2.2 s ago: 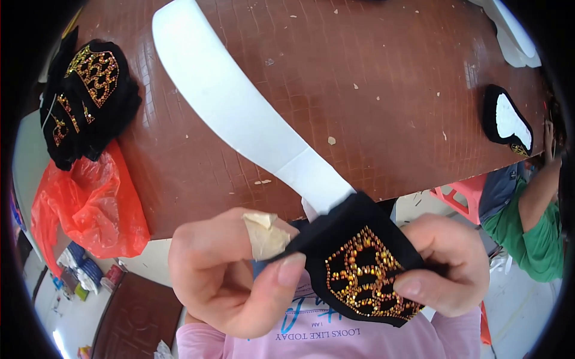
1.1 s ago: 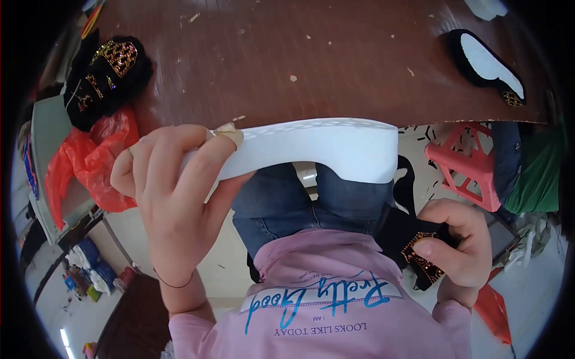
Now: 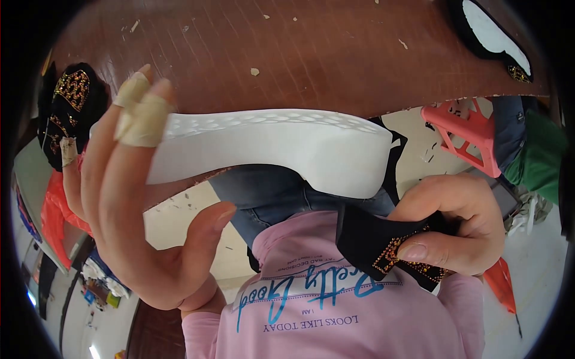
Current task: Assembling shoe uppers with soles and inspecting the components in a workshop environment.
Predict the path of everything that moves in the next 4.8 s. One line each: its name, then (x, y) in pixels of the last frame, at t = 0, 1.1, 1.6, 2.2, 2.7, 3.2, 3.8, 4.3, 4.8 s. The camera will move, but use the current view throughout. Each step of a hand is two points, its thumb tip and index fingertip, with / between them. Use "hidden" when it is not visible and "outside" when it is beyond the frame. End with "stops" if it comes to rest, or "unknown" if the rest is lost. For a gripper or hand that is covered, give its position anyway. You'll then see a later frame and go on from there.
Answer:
black rhinestone shoe upper: (388, 251) (375, 236) (340, 168) (346, 130) (334, 133) (336, 131) (357, 148) (341, 169) (329, 160)
left hand: (237, 197)/(183, 113) (325, 279)/(262, 242) (260, 226)/(165, 174) (251, 189)/(204, 142) (243, 173)/(193, 138) (230, 191)/(182, 154) (269, 212)/(232, 198) (256, 198)/(257, 179) (272, 183)/(242, 177)
right hand: (405, 254)/(395, 228) (399, 244)/(382, 224) (390, 195)/(374, 172) (376, 103)/(366, 93) (358, 106)/(352, 88) (358, 90)/(347, 71) (402, 96)/(382, 62) (380, 155)/(387, 115) (372, 158)/(375, 121)

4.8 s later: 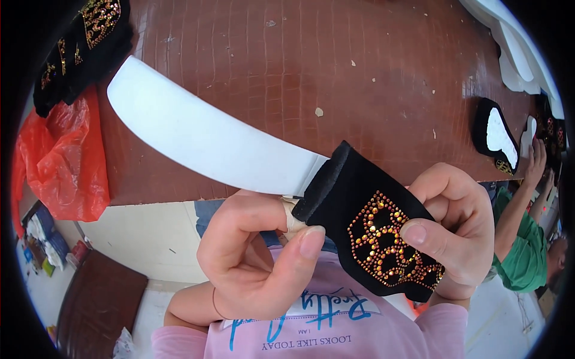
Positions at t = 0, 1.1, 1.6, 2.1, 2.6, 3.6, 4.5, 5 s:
white platform shoe sole: (270, 163) (270, 163) (270, 163) (270, 163) (193, 126) (148, 90) (273, 186) (263, 166)
black rhinestone shoe upper: (377, 229) (380, 219) (379, 218) (384, 219) (391, 226) (387, 217) (378, 229) (392, 242)
left hand: (316, 233)/(293, 222) (313, 234)/(283, 229) (321, 228)/(289, 227) (308, 258)/(283, 243) (296, 229)/(299, 163) (285, 204)/(301, 91) (278, 211)/(294, 201) (323, 230)/(348, 250)
right hand: (405, 233)/(411, 204) (412, 228)/(419, 201) (413, 226)/(420, 200) (413, 213)/(416, 190) (412, 217)/(411, 192) (413, 222)/(409, 197) (410, 220)/(401, 191) (431, 273)/(411, 220)

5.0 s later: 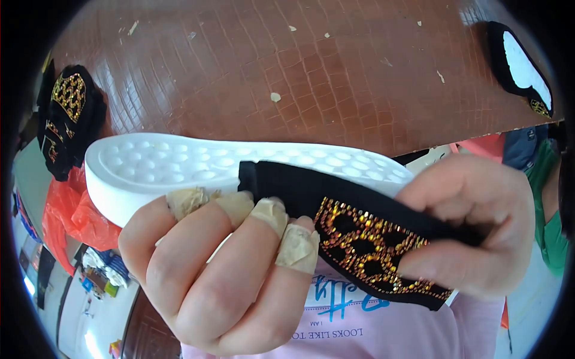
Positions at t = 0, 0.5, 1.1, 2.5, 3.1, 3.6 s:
white platform shoe sole: (229, 171) (282, 165) (223, 153) (139, 111) (363, 167) (118, 127)
black rhinestone shoe upper: (364, 238) (376, 215) (365, 201) (426, 207) (417, 198) (405, 216)
left hand: (287, 227)/(301, 252) (280, 204)/(312, 217) (292, 211)/(303, 231) (292, 194)/(265, 179) (288, 183)/(263, 166) (297, 191)/(283, 189)
right hand: (419, 281)/(399, 203) (439, 320)/(408, 225) (408, 210)/(406, 190) (431, 158)/(418, 170) (471, 256)/(461, 235) (479, 242)/(470, 225)

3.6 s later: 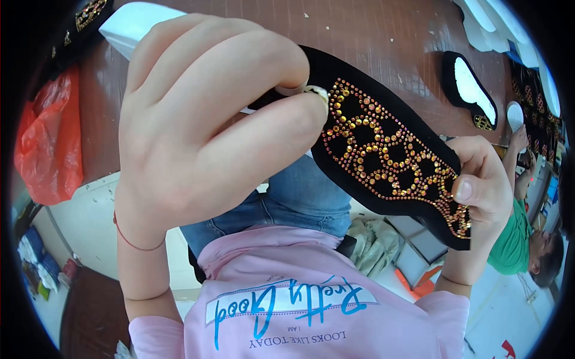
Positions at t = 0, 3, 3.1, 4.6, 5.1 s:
white platform shoe sole: (135, 27) (354, 198) (367, 213) (392, 256) (382, 279)
black rhinestone shoe upper: (386, 153) (389, 312) (394, 318) (383, 327) (436, 347)
left hand: (287, 127)/(282, 113) (295, 236)/(384, 159) (309, 245)/(405, 176) (354, 265)/(418, 239) (370, 294)/(422, 258)
right hand: (447, 186)/(434, 179) (352, 277)/(390, 293) (363, 285)/(401, 303) (377, 339)/(382, 341) (399, 330)/(418, 323)

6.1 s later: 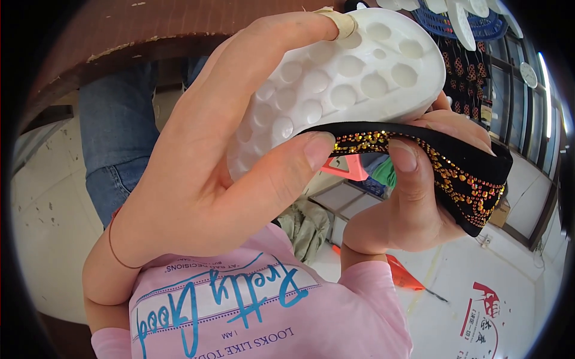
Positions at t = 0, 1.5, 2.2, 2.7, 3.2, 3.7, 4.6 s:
white platform shoe sole: (310, 99) (319, 111) (342, 128) (385, 141) (396, 144) (398, 154) (403, 125)
black rhinestone shoe upper: (445, 171) (457, 211) (399, 212) (390, 247) (373, 283) (379, 283) (386, 261)
left hand: (310, 152)/(327, 28) (325, 189)/(337, 24) (315, 211)/(346, 46) (325, 168)/(324, 15) (266, 222)/(244, 22) (223, 210)/outside (321, 187)/(318, 17)
right hand: (380, 162)/(406, 132) (386, 188)/(428, 182) (376, 202)/(417, 225) (389, 212)/(407, 246) (391, 257)/(401, 297) (384, 278)/(395, 302) (417, 234)/(423, 259)

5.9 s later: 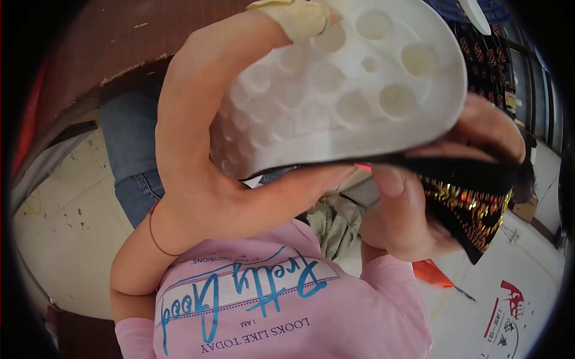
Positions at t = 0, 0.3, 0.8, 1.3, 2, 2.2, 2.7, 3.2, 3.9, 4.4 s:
white platform shoe sole: (310, 108) (299, 110) (283, 106) (277, 103) (274, 103) (274, 100) (276, 102) (269, 103) (265, 91) (251, 77)
black rhinestone shoe upper: (454, 193) (429, 163) (415, 146) (411, 142) (409, 131) (410, 130) (409, 140) (410, 162) (413, 141) (404, 193)
left hand: (334, 178)/(303, 10) (347, 170)/(299, 23) (347, 141)/(307, 37) (318, 117)/(296, 31) (347, 110)/(303, 31) (344, 108)/(302, 32) (335, 112)/(301, 32) (336, 156)/(285, 14) (298, 149)/(286, 33) (288, 127)/(270, 18)
right hand: (380, 118)/(433, 120) (376, 131)/(439, 110) (374, 133)/(430, 76) (373, 146)/(406, 69) (354, 161)/(378, 74) (359, 160)/(382, 75) (345, 171)/(366, 101) (360, 195)/(379, 158) (356, 162)/(401, 76) (344, 150)/(399, 70)

